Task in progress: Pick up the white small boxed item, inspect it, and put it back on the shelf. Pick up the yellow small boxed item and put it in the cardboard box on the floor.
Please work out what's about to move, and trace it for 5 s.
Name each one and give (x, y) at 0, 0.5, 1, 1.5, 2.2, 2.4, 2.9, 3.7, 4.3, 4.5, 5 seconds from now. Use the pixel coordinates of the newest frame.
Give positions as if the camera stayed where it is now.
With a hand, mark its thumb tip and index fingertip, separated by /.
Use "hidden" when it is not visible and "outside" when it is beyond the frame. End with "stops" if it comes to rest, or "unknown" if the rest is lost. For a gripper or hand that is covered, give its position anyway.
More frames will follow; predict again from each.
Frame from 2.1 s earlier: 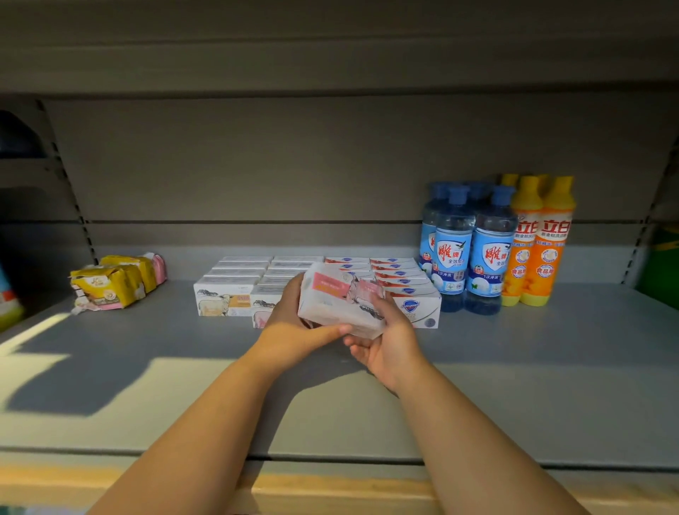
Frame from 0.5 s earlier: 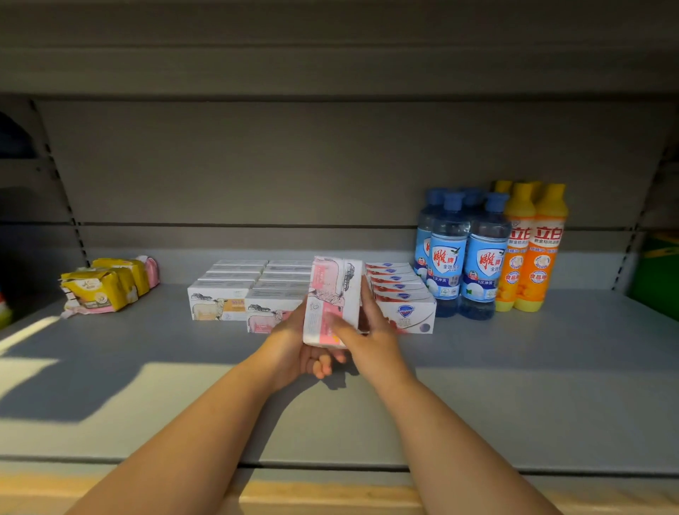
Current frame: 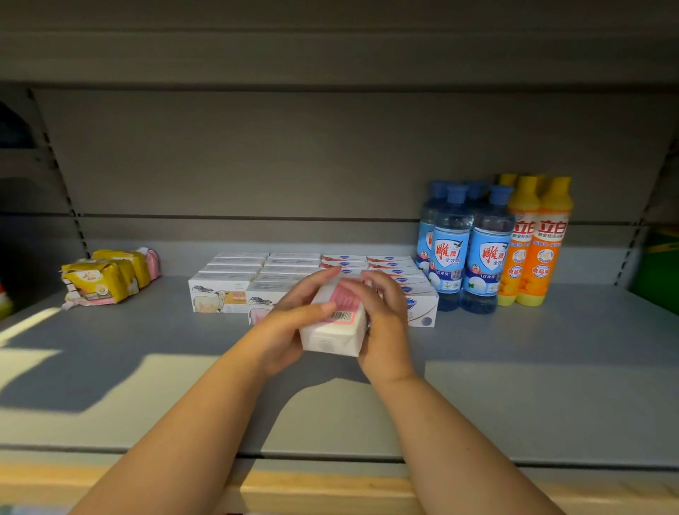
white and pink soap box: (335, 316) (323, 303) (320, 306) (324, 306) (212, 333) (214, 328) (210, 308) (216, 303) stops
left hand: (337, 300)/(343, 268) (312, 294)/(317, 269) (317, 299)/(339, 311) (313, 297)/(304, 282) (208, 339)/(208, 294) (257, 326)/(242, 295) (245, 301)/(231, 268) (231, 295)/(192, 261) (142, 273)/(98, 263) (137, 275)/(99, 261) (96, 283)/(76, 282)
right hand: (342, 309)/(335, 288) (321, 326)/(345, 295) (302, 333)/(336, 270) (326, 315)/(346, 284) (273, 368)/(266, 358) (260, 359)/(260, 357) (261, 357)/(255, 342) (260, 356)/(254, 341) (223, 347)/(211, 336) stops

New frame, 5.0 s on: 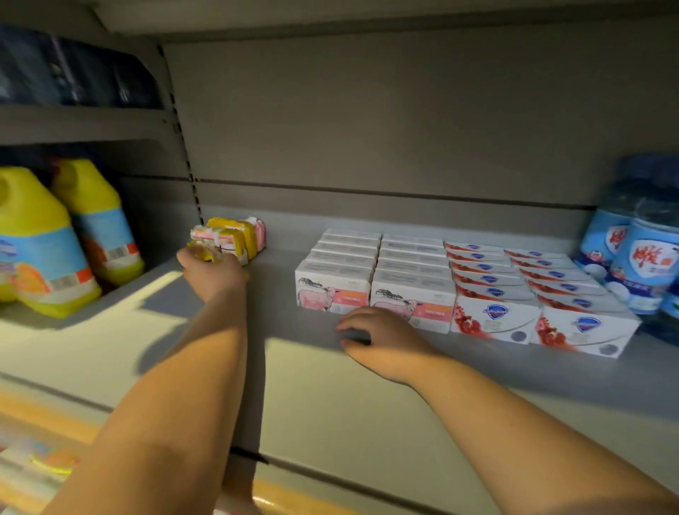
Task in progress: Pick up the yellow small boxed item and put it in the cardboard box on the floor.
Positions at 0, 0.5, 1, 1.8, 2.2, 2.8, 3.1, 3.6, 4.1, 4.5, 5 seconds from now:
torn yellow and pink soap pack: (205, 255) (307, 296) (525, 329) outside (665, 394) stops
torn yellow and white soap pack: (221, 243) (221, 243) (221, 243) (221, 243) (221, 243) (221, 243) (219, 239) (223, 254) (340, 297) (441, 327) (543, 369)
left hand: (215, 253)/(198, 250) (307, 287)/(304, 276) (512, 349)/(508, 370) (455, 363)/(466, 385) (295, 285)/(295, 295) (253, 243)/(196, 240) (242, 241)/(201, 234) (225, 245)/(213, 262) (325, 294)/(325, 288) (436, 341)/(423, 337) (418, 371)/(403, 318)
right hand: (345, 337)/(333, 325) (359, 286)/(347, 303) (562, 316)/(540, 309) (610, 345)/(615, 344) (347, 357)/(338, 347) (308, 341)/(296, 336) (312, 338)/(299, 333) (316, 333)/(307, 334) (365, 298)/(356, 302) (450, 306)/(442, 307) (547, 349)/(576, 354)

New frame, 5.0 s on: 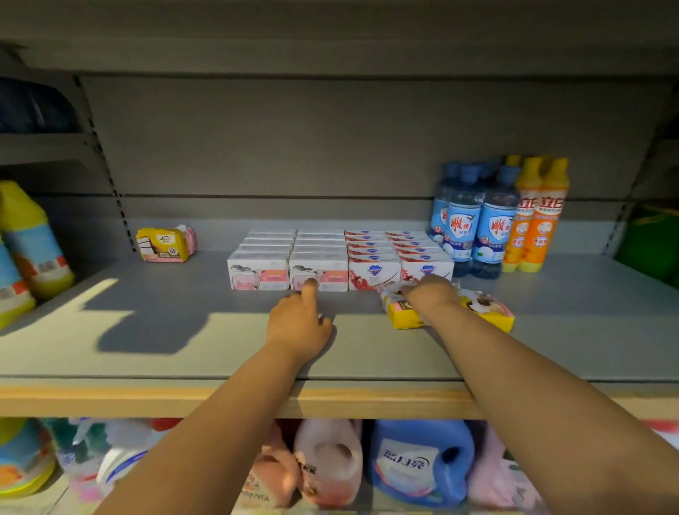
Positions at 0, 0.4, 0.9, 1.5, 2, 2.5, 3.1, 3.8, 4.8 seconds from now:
torn yellow and white soap pack: (408, 305) (424, 306) stops
torn yellow soap pack: (161, 245) (161, 245) (161, 245) (160, 243) (153, 256) (164, 258) (314, 299) (384, 307) (384, 307)
left hand: (324, 313)/(311, 281) (298, 304)/(288, 291) (202, 284)/(195, 282) (178, 229)/(140, 250) (157, 239)/(146, 256) (159, 255)/(164, 247) (259, 281)/(266, 295) (245, 294)/(251, 303) (198, 251)/(184, 233)
right hand: (403, 287)/(422, 289) (352, 285)/(351, 286) (243, 308)/(236, 309) (242, 303)/(237, 304) (241, 302)/(234, 303) (232, 291)/(236, 299) (313, 278)/(319, 282) (319, 293)/(315, 287) (233, 307)/(221, 297)

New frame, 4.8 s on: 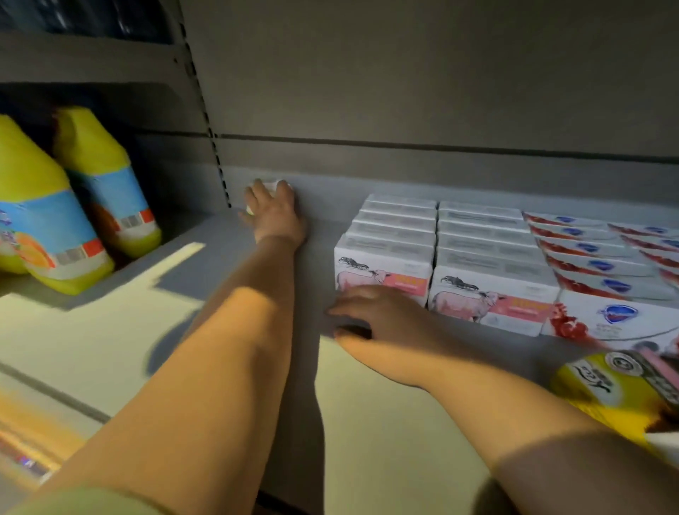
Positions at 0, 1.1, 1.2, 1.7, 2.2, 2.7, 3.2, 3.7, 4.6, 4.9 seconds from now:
yellow soap pack with pink end: (269, 194) (254, 247) (258, 261) (533, 371) outside outside outside hidden hidden hidden
left hand: (297, 218)/(282, 191) (241, 243)/(221, 255) (251, 253)/(252, 256) (527, 331)/(546, 331) outside outside outside unknown
right hand: (337, 325)/(319, 303) (347, 319)/(344, 313) (361, 319)/(358, 317) (593, 397)/(560, 350) outside outside outside unknown

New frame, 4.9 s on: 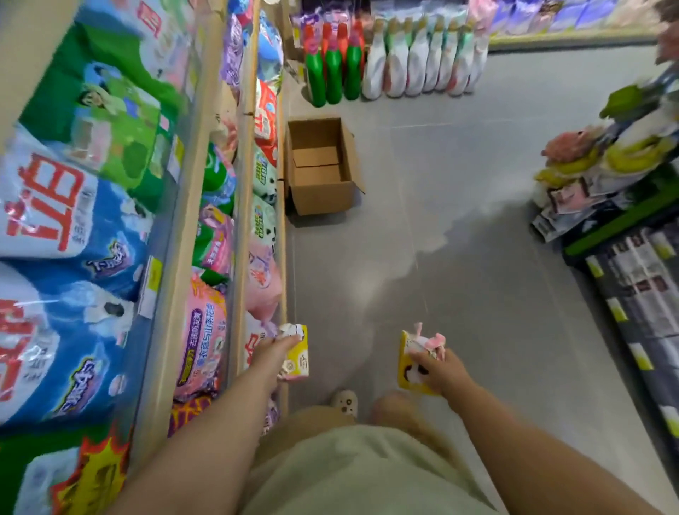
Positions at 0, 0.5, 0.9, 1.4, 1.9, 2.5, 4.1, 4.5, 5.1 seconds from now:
torn yellow and pink soap pack: (421, 361) (414, 220) (388, 148) (357, 90) (332, 119) (302, 172) stops
yellow soap pack with pink end: (293, 351) (307, 223) (305, 153) (287, 90) (292, 113) (288, 142) (313, 170) (311, 153) (311, 153)
left hand: (302, 338)/(295, 342) (312, 211)/(302, 223) (304, 144)/(305, 155) (291, 84)/(286, 95) (294, 107)/(288, 112) (287, 137)/(287, 135) (292, 155)/(286, 155) (294, 150)/(291, 154) (303, 102)/(305, 94)
right hand: (409, 353)/(412, 351) (406, 209)/(412, 215) (380, 143)/(386, 148) (350, 86)/(356, 95) (325, 115)/(332, 122) (299, 171)/(302, 174) (314, 173)/(319, 174) (321, 162)/(322, 166) (338, 85)/(339, 94)

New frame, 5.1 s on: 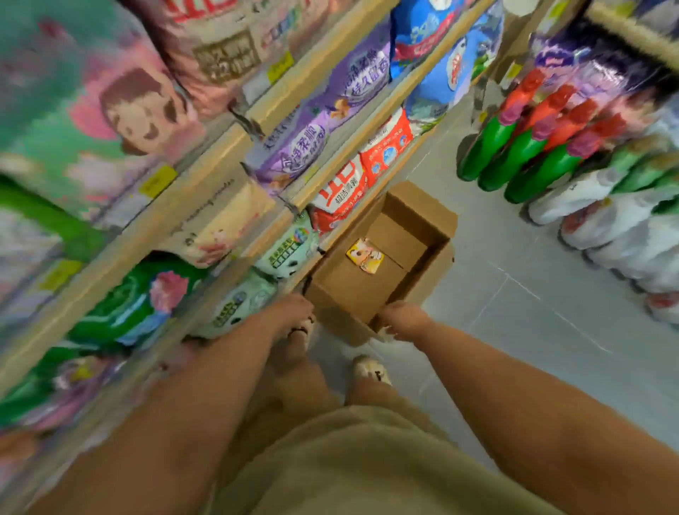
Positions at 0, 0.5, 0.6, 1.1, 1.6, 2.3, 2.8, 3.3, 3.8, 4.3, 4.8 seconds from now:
left hand: (309, 304)/(310, 307) outside outside outside outside outside outside outside outside outside outside
right hand: (382, 316)/(383, 316) (247, 472)/(254, 465) outside outside outside outside outside outside outside outside outside

